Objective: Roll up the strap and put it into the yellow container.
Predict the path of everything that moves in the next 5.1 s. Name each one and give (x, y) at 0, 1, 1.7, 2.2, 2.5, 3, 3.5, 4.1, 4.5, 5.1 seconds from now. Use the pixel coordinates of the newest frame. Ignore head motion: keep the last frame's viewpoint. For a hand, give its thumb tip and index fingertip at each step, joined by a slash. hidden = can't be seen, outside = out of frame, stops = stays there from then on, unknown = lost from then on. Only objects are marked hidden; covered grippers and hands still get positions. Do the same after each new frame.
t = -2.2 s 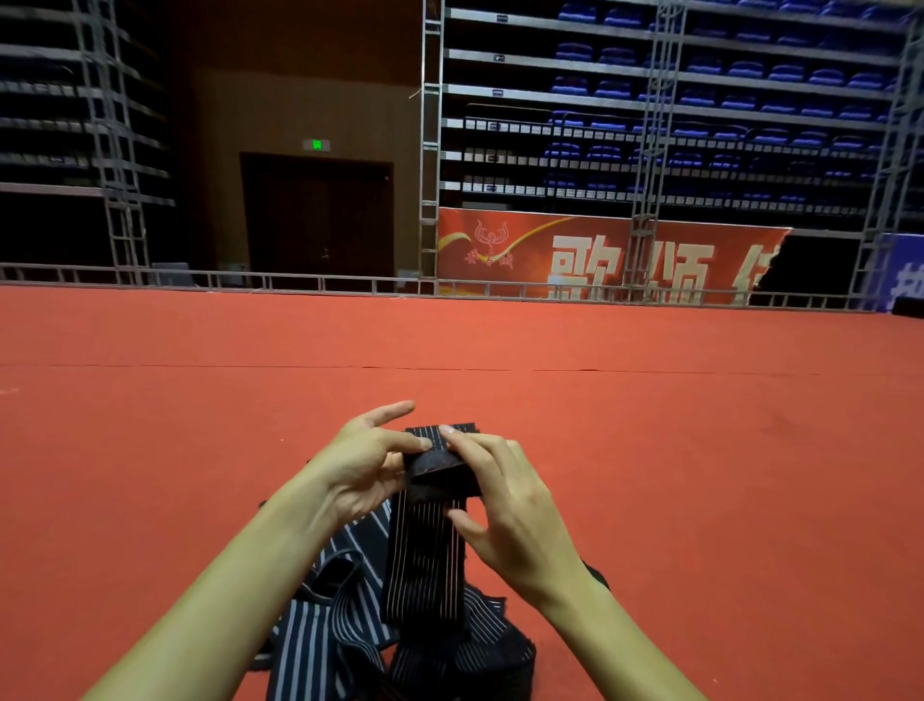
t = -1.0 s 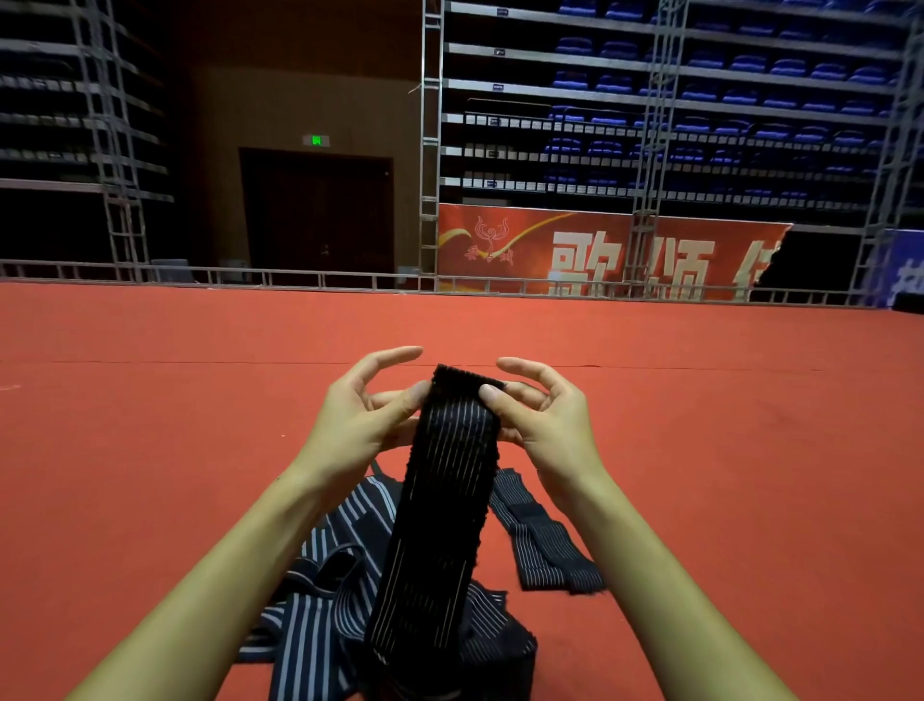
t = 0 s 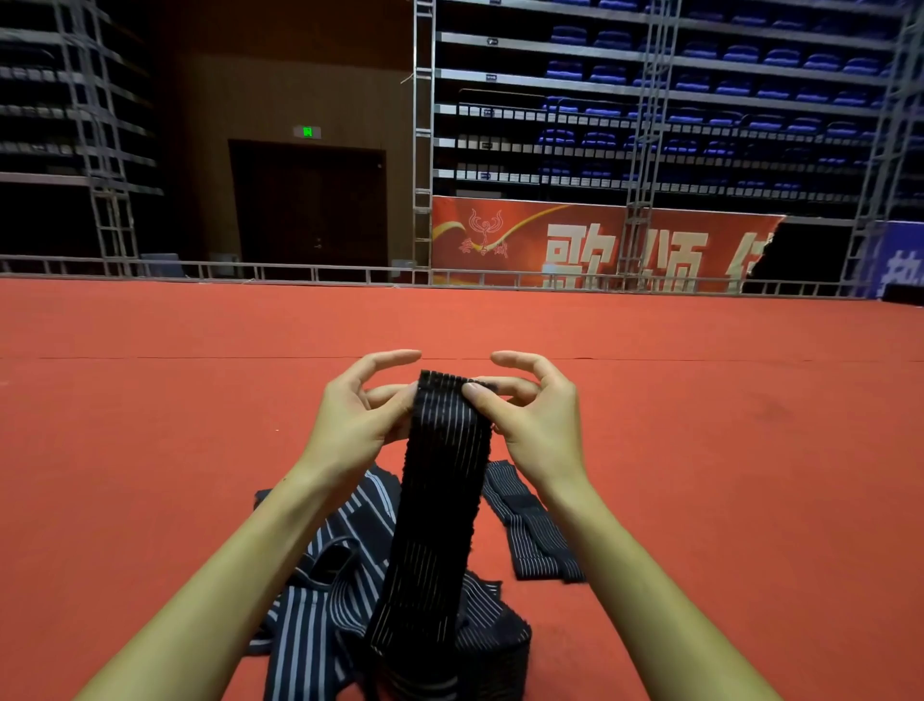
black strap with thin white stripes: (435, 513) (432, 515) (431, 529) (430, 535) (429, 536) (438, 522) (414, 526) (414, 539) (420, 550) (432, 543)
left hand: (428, 385)/(423, 356) (420, 369)/(424, 368) (416, 409)/(422, 389) (416, 393)/(424, 411) (418, 416)/(426, 397) (417, 407)/(420, 396) (414, 418)/(417, 396) (404, 402)/(414, 424) (415, 436)/(422, 412) (425, 424)/(430, 425)
right hand: (467, 388)/(492, 361) (474, 389)/(468, 371) (472, 401)/(467, 396) (467, 411)/(464, 403) (471, 431)/(468, 411) (471, 416)/(469, 391) (468, 420)/(470, 396) (461, 436)/(467, 413) (468, 444)/(472, 402) (468, 441)/(471, 407)

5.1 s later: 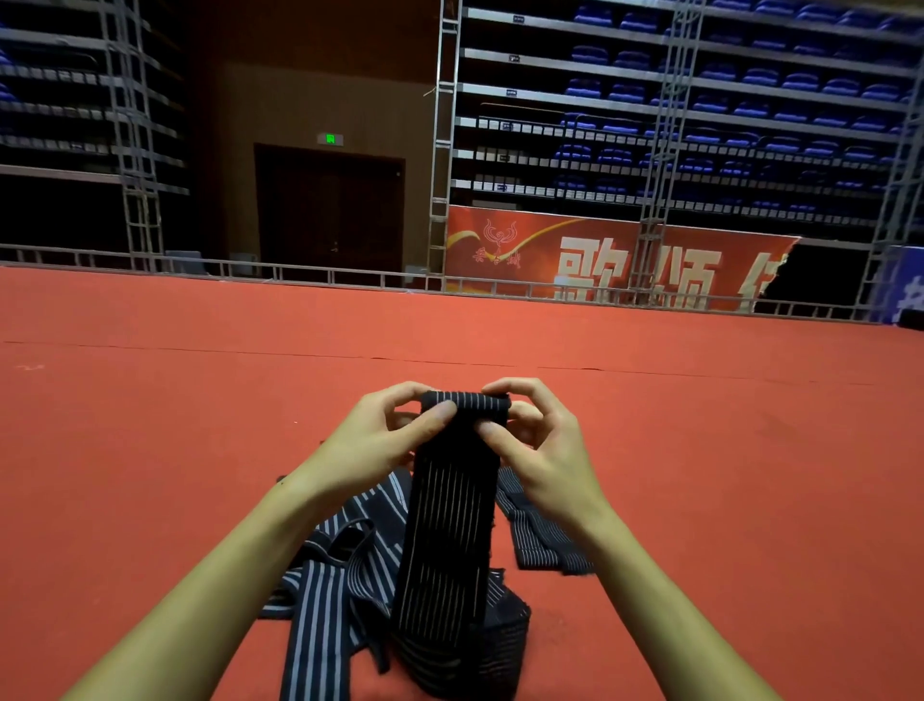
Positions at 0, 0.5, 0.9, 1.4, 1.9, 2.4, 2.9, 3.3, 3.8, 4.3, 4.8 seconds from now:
black strap with thin white stripes: (450, 509) (450, 489) (450, 490) (437, 501) (450, 466) (451, 458) (451, 466) (457, 460) (459, 453) (464, 445) (469, 446)
left hand: (448, 406)/(451, 409) (448, 431)/(453, 405) (445, 440)/(445, 412) (445, 422)/(449, 416) (443, 441)/(444, 403) (451, 416)/(446, 407) (447, 389)/(452, 412) (453, 419)/(455, 397) (452, 444)/(455, 407) (453, 418)/(450, 415) (456, 467)/(456, 422)
right hand: (483, 425)/(487, 396) (488, 448)/(487, 414) (483, 439)/(492, 407) (494, 460)/(493, 427) (483, 438)/(487, 409) (483, 432)/(490, 390) (487, 435)/(494, 402) (494, 457)/(489, 428) (488, 438)/(495, 408) (495, 468)/(494, 434) (498, 448)/(501, 425)

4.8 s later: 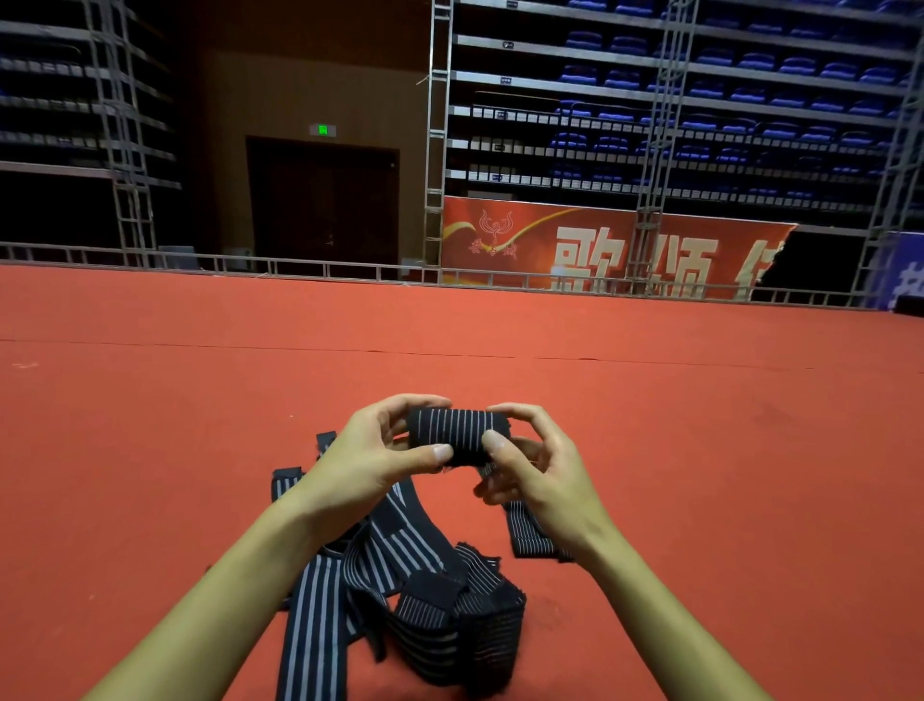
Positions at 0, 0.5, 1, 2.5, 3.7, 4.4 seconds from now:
black strap with thin white stripes: (459, 435) (507, 457) (740, 518) outside hidden hidden
left hand: (446, 456)/(446, 411) (488, 440)/(493, 430) (723, 508)/(707, 493) outside (661, 561)/(648, 534) (388, 513)/(388, 497)
right hand: (488, 436)/(492, 414) (528, 473)/(538, 429) (769, 550)/(787, 501) outside (724, 608)/(738, 571) (502, 504)/(518, 480)

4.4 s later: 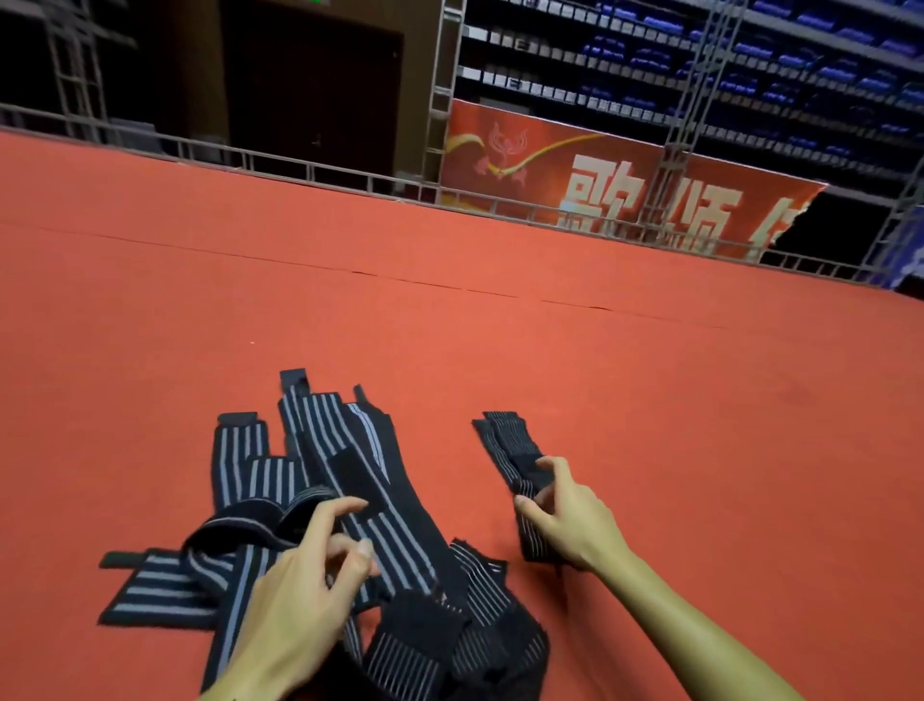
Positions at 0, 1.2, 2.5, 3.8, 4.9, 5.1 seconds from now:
black strap with thin white stripes: (520, 474) (525, 560) (444, 545) (444, 556) (458, 559) (459, 558)
left hand: (367, 531)/(368, 500) (538, 478)/(503, 481) (384, 453)/(303, 317) (527, 396)/(489, 304) (517, 406)/(486, 337) (514, 432)/(486, 323)
right hand: (518, 498)/(539, 465) (571, 566)/(599, 469) (580, 477)/(662, 367) (556, 466)/(635, 321) (580, 464)/(646, 324) (574, 463)/(610, 370)

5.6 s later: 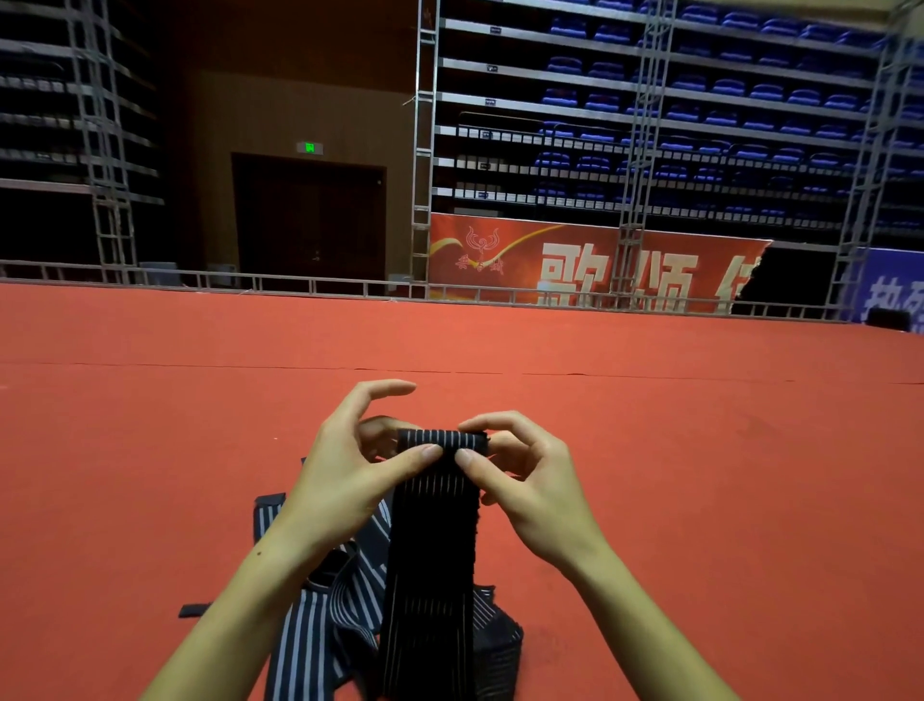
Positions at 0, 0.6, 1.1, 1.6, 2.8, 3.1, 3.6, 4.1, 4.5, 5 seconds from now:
black strap with thin white stripes: (432, 556) (423, 565) (432, 588) (403, 606) (389, 610) (394, 607) (394, 590) (408, 577) (409, 582) (416, 574)
left hand: (435, 447)/(416, 389) (437, 444)/(424, 392) (421, 482)/(407, 422) (412, 491)/(396, 429) (380, 541)/(365, 476) (381, 513)/(366, 472) (375, 522)/(364, 471) (401, 521)/(380, 474) (396, 528)/(383, 476) (396, 531)/(386, 485)
right hand: (465, 455)/(465, 434) (478, 471)/(475, 447) (461, 491)/(462, 465) (453, 513)/(458, 474) (430, 538)/(436, 510) (429, 537)/(441, 498) (429, 549)/(443, 501) (447, 542)/(459, 503) (457, 566)/(456, 520) (447, 546)/(460, 502)

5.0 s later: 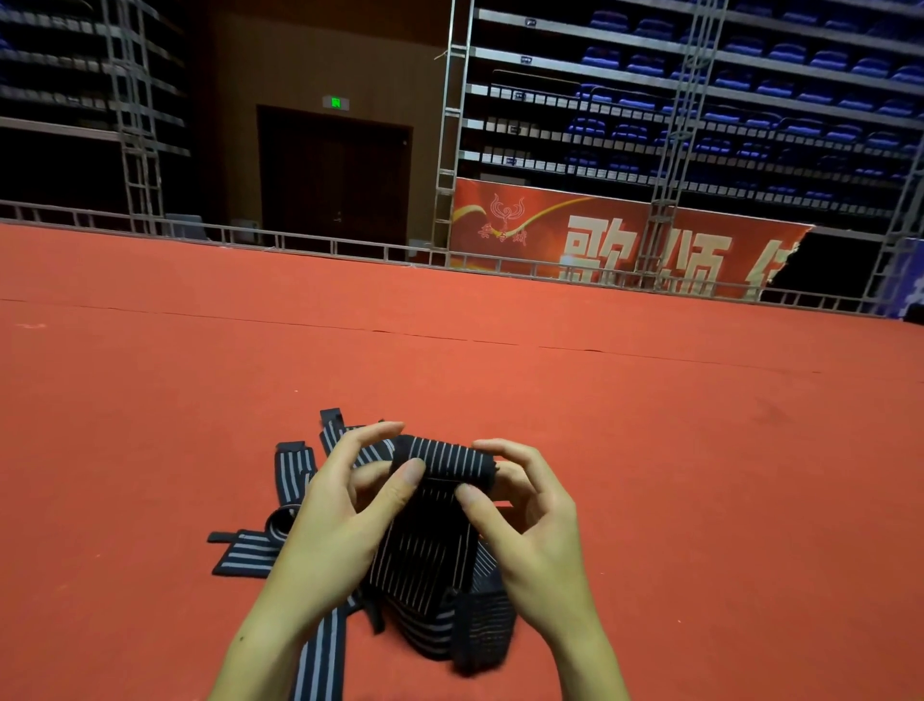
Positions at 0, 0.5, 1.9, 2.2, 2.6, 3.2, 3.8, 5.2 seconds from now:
black strap with thin white stripes: (433, 509) (431, 502) (435, 467) (436, 461) (433, 455) (564, 461) outside outside
left hand: (417, 469)/(408, 428) (411, 470)/(400, 427) (415, 470)/(408, 410) (415, 457)/(409, 424) (418, 462)/(412, 421) (551, 465)/(553, 434) outside outside
right hand: (463, 487)/(478, 448) (471, 513)/(474, 469) (463, 473)/(474, 446) (462, 493)/(477, 447) (464, 484)/(480, 430) (603, 471)/(608, 420) outside outside

